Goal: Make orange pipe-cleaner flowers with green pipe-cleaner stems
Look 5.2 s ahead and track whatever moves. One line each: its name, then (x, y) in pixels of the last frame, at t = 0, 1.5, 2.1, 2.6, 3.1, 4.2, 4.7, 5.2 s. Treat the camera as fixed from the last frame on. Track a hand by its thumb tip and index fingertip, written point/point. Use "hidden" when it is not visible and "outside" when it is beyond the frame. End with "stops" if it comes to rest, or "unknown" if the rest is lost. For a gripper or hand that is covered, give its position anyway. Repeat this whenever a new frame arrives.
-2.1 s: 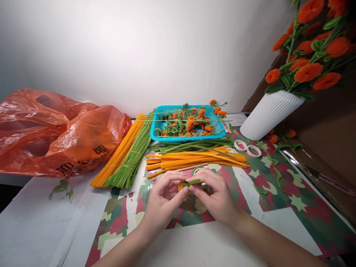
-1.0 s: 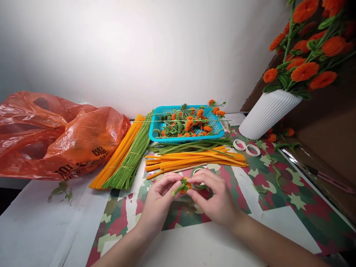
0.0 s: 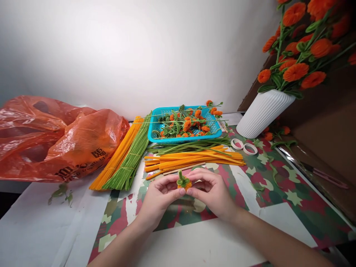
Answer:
orange pipe-cleaner flower with green stem: (184, 183) (185, 181) (180, 179) (181, 179) (183, 180) (183, 179) (179, 176) (179, 176)
left hand: (187, 190)/(184, 179) (187, 188)/(185, 183) (178, 186)/(182, 185) (178, 184)/(177, 181) (181, 187)/(187, 178) (183, 187)/(180, 193) (205, 196)/(205, 198) (219, 192)/(219, 198)
right hand: (186, 191)/(186, 181) (193, 183)/(185, 182) (190, 192)/(188, 188) (191, 182)/(187, 184) (190, 187)/(180, 174) (192, 187)/(185, 174) (211, 214)/(204, 192) (320, 173)/(319, 170)

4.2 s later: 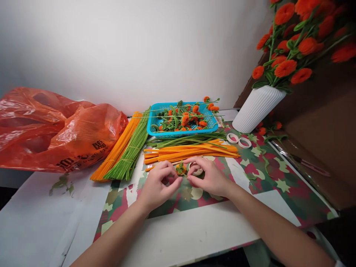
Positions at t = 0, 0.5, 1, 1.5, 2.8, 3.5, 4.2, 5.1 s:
left hand: (181, 176)/(178, 182) (202, 184)/(202, 186) (214, 180)/(214, 186) (215, 175)/(213, 180) (208, 174)/(206, 180) (187, 182)/(186, 182) (191, 195)/(202, 189) (177, 170)/(181, 169)
right hand: (190, 176)/(183, 165) (207, 199)/(201, 180) (307, 164)/(307, 161) (306, 159)/(295, 158) (302, 156)/(300, 159) (190, 181)/(190, 184) (196, 203)/(191, 206) (181, 168)/(184, 173)

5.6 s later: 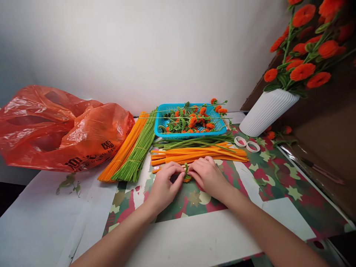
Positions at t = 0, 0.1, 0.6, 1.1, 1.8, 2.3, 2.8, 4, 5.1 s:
orange pipe-cleaner flower with green stem: (186, 176) (187, 176) (188, 176) (189, 186) (188, 182) (188, 181) (189, 181) (185, 183) (185, 193)
green floral tape roll: hidden hidden hidden (204, 177) (207, 175) (210, 175) (212, 176) (207, 178) (208, 177)
left hand: (183, 172)/(186, 175) (184, 174)/(187, 176) (185, 175)/(187, 177) (189, 179)/(186, 187) (190, 183)/(188, 177) (190, 188)/(187, 177) (188, 184)/(187, 176) (186, 175)/(185, 175) (191, 184)/(185, 191)
right hand: (189, 170)/(190, 174) (189, 170)/(189, 173) (190, 173)/(188, 176) (189, 181)/(184, 179) (191, 176)/(193, 180) (193, 179)/(191, 178) (194, 178)/(196, 181) (192, 179)/(192, 184) (189, 183)/(188, 185)

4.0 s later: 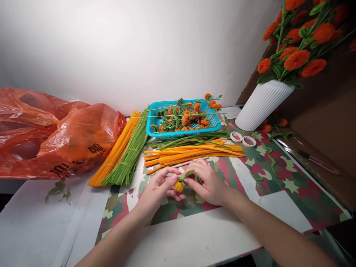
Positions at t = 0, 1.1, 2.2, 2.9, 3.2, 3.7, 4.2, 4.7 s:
orange pipe-cleaner flower with green stem: (180, 184) (179, 194) (180, 184) (183, 180) (180, 183) (178, 183) (181, 195) (183, 190)
left hand: (179, 175)/(180, 175) (185, 184)/(180, 192) (184, 185)/(184, 179) (181, 183)/(184, 180) (180, 182)/(182, 182) (179, 181)/(182, 184) (185, 183)/(184, 191) (182, 183)/(184, 187)

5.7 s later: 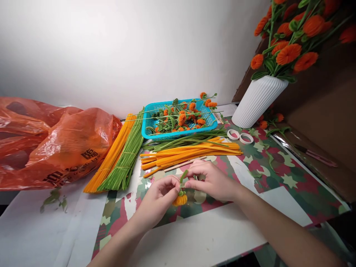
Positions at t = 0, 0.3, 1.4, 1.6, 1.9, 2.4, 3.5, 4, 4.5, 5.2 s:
orange pipe-cleaner flower with green stem: (180, 197) (180, 186) (181, 208) (178, 221) (179, 208) (180, 201) (178, 200) (175, 211) (173, 197) (179, 220)
green floral tape roll: (197, 177) (199, 177) (199, 181) (200, 186) (198, 180) (198, 179) (200, 180) (201, 184) (201, 182) (201, 186)
left hand: (181, 189)/(178, 195) (177, 186)/(179, 190) (186, 196)/(182, 206) (185, 206)/(186, 214) (184, 192)/(187, 207) (187, 194)/(184, 203) (183, 188)/(189, 196) (187, 197)/(185, 210) (187, 194)/(185, 199) (187, 202)/(184, 212)
right hand: (184, 185)/(185, 189) (183, 184)/(185, 191) (184, 188)/(189, 193) (184, 200)/(186, 203) (184, 187)/(190, 192) (184, 183)/(193, 188) (187, 186)/(188, 189) (187, 197)/(182, 197) (187, 189)/(189, 192) (187, 195)/(187, 197)

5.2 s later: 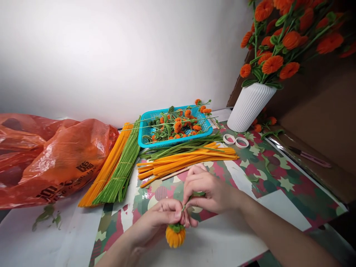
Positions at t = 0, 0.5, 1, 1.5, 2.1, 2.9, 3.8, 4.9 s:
orange pipe-cleaner flower with green stem: (176, 232) (177, 201) (177, 221) (171, 224) (165, 209) (169, 220) (167, 228) (166, 235)
left hand: (183, 213)/(181, 223) (180, 202)/(182, 207) (185, 207)/(185, 215) (183, 206)/(183, 219) (180, 201)/(180, 207) (182, 201)/(182, 210) (182, 204)/(184, 220) (180, 200)/(175, 218)
right hand: (183, 204)/(184, 206) (183, 196)/(184, 199) (184, 197)/(185, 200) (183, 203)/(181, 204) (183, 196)/(182, 200) (182, 198)/(182, 200) (183, 199)/(183, 203) (185, 197)/(190, 206)

